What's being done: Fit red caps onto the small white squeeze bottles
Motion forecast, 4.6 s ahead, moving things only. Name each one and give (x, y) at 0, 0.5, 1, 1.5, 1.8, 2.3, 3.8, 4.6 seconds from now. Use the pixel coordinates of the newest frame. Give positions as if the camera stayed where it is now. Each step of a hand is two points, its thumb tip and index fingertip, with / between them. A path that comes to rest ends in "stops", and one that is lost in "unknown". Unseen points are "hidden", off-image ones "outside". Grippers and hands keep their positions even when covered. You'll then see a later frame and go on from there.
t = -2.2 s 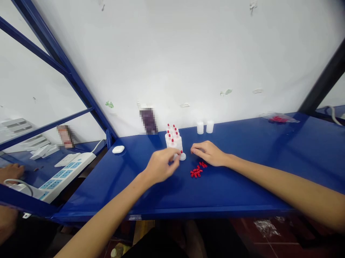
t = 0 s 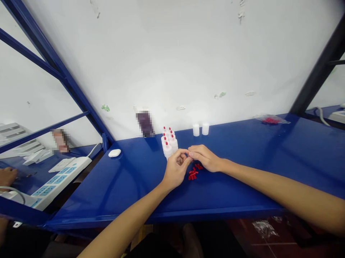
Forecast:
white nozzle top: hidden hidden (185, 149) (173, 144) stops
small red cap: (186, 151) (184, 149) (182, 147) (176, 140) (173, 137) (173, 137) (173, 137) hidden
small red cap: hidden hidden hidden hidden (188, 166) (184, 164) hidden (175, 147)
left hand: (193, 157)/(191, 155) (194, 159)/(195, 157) (183, 151)/(182, 147) (179, 151)/(178, 150) (175, 150)/(178, 148) (183, 169)/(186, 161) (191, 164)/(193, 164) (176, 147)/(176, 146)
right hand: (188, 152)/(195, 161) (190, 157)/(190, 156) (193, 147)/(188, 146) (191, 147)/(189, 150) (191, 151)/(188, 153) (192, 150)/(192, 156) (191, 162)/(195, 163) (192, 149)/(189, 148)

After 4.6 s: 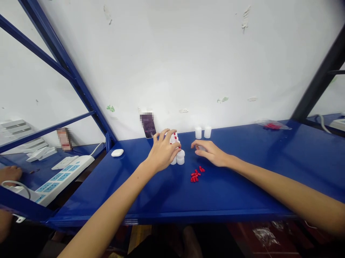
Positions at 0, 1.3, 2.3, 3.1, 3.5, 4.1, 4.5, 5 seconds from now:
white nozzle top: hidden hidden hidden hidden hidden hidden (186, 145) (180, 149)
small red cap: hidden (193, 174) (188, 161) hidden hidden (195, 148) (188, 140) (181, 142)
left hand: (179, 148)/(179, 147) (191, 176)/(194, 175) (187, 159)/(190, 162) (189, 161)/(192, 165) (190, 163)/(193, 166) (190, 164)/(193, 166) (191, 165)/(194, 169) (192, 167)/(195, 170)
right hand: (195, 150)/(192, 150) (198, 151)/(199, 157) (187, 164)/(183, 156) (193, 161)/(184, 156) (199, 155)/(195, 157) (192, 149)/(188, 155) (185, 144)/(185, 148) (178, 144)/(181, 146)

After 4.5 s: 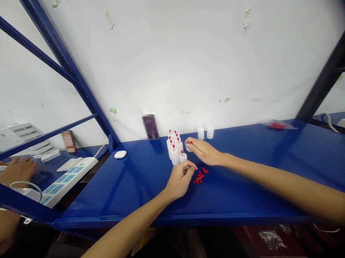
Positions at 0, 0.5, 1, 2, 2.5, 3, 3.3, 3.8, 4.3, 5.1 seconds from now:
stack of white nozzle tops: (210, 133) (210, 133) (210, 133) (210, 133) (209, 131) (210, 132) (211, 133) (212, 134) (212, 147) (199, 160)
white nozzle top: (189, 147) (183, 151) (182, 154) stops
small red cap: (191, 142) (184, 143) (183, 145) (182, 149) stops
small red cap: hidden hidden hidden hidden hidden hidden hidden hidden (197, 180) (192, 164)
left hand: (194, 167)/(197, 171) (195, 168)/(198, 172) (190, 168)/(194, 166) (193, 169)/(197, 171) (194, 169)/(197, 172) (194, 170)/(197, 173) (195, 170)/(197, 173) (198, 176)/(199, 172) (198, 183)/(199, 181) (195, 165)/(193, 165)
right hand: (188, 145)/(188, 150) (181, 146)/(184, 148) (180, 150)/(182, 148) (211, 122)/(209, 117) (209, 122)/(205, 121) (208, 122)/(206, 123) (210, 122)/(208, 124) (212, 126)/(210, 131) (209, 139)/(206, 142) (195, 163)/(195, 163)

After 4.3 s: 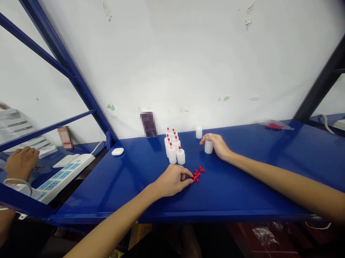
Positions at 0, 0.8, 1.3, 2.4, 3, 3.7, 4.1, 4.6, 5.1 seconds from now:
stack of white nozzle tops: (209, 145) (196, 158) (197, 161) hidden (204, 150) (197, 149) (197, 150) (198, 163) (198, 162)
small red cap: (193, 178) (189, 162) (189, 163) hidden (180, 144) stops
small red cap: hidden hidden hidden hidden hidden hidden (195, 172) (189, 163) (192, 158)
left hand: (194, 181)/(195, 179) (192, 163)/(189, 163) (193, 166)/(191, 164) (193, 163)/(197, 162) (178, 145)/(180, 140) (193, 171)/(193, 168) (195, 172)/(197, 172) (190, 166)/(190, 166) (194, 161)/(192, 160)
right hand: (206, 137)/(203, 141) (191, 161)/(191, 162) (189, 163)/(194, 166) (191, 162)/(199, 166) (198, 146)/(197, 151) (193, 149)/(191, 151) (194, 151)/(190, 152) (192, 165)/(194, 168) (192, 157)/(199, 165)

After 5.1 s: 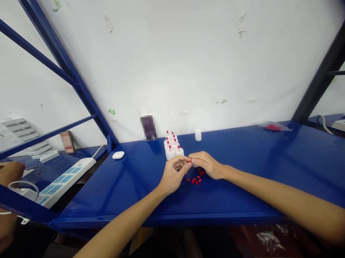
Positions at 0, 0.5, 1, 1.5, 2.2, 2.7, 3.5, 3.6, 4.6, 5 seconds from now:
stack of white nozzle tops: (196, 165) (196, 164) (196, 164) (198, 161) (198, 156) (198, 152) hidden hidden (199, 162) (206, 154)
white nozzle top: hidden hidden hidden (187, 169) (171, 171) (171, 171) (171, 171) hidden hidden hidden
small red cap: (190, 161) (189, 163) (185, 163) (181, 162) (171, 167) (171, 167) (171, 167) hidden hidden hidden
small red cap: (188, 180) (199, 200) (199, 200) (199, 200) (201, 201) (199, 187) (190, 173) (188, 171) (171, 162) (171, 163)
left hand: (192, 164)/(191, 163) (193, 164)/(193, 163) (195, 167)/(194, 164) (186, 164)/(183, 165) (200, 205)/(199, 194) (200, 190)/(199, 189) (191, 176)/(193, 176) (191, 176)/(193, 174) (173, 163)/(174, 165) (174, 167)/(173, 166)
right hand: (191, 160)/(198, 168) (189, 161)/(196, 169) (188, 165)/(199, 168) (190, 163)/(186, 159) (194, 152)/(190, 156) (194, 154)/(195, 158) (189, 174)/(197, 180) (190, 174)/(195, 179) (187, 169)/(187, 163) (201, 156)/(198, 156)

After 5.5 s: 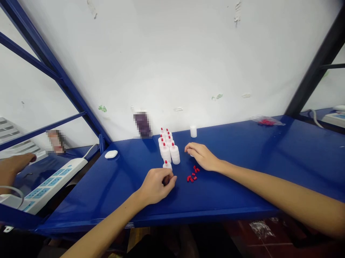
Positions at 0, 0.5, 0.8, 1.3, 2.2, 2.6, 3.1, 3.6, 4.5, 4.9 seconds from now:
stack of white nozzle tops: (197, 158) (194, 163) (192, 166) (189, 171) (196, 152) (198, 149) (201, 147) hidden hidden hidden
white nozzle top: hidden hidden hidden hidden (164, 159) (167, 165) stops
small red cap: (189, 178) (189, 177) (184, 173) (175, 167) (160, 156) (164, 158) stops
left hand: (175, 178)/(169, 186) (189, 179)/(190, 178) (185, 176)/(186, 174) (184, 178)/(186, 178) (163, 158)/(161, 159) (167, 160)/(163, 157) (189, 179)/(193, 170) (189, 179)/(191, 176) (185, 175)/(189, 175) (187, 178)/(191, 174)
right hand: (188, 148)/(186, 154) (189, 153)/(194, 162) (189, 171)/(192, 171) (184, 178)/(179, 171) (187, 152)/(188, 155) (191, 149)/(192, 153) (197, 139)/(198, 146) (191, 121)/(189, 121) (192, 126)/(189, 127) (198, 126)/(196, 129)

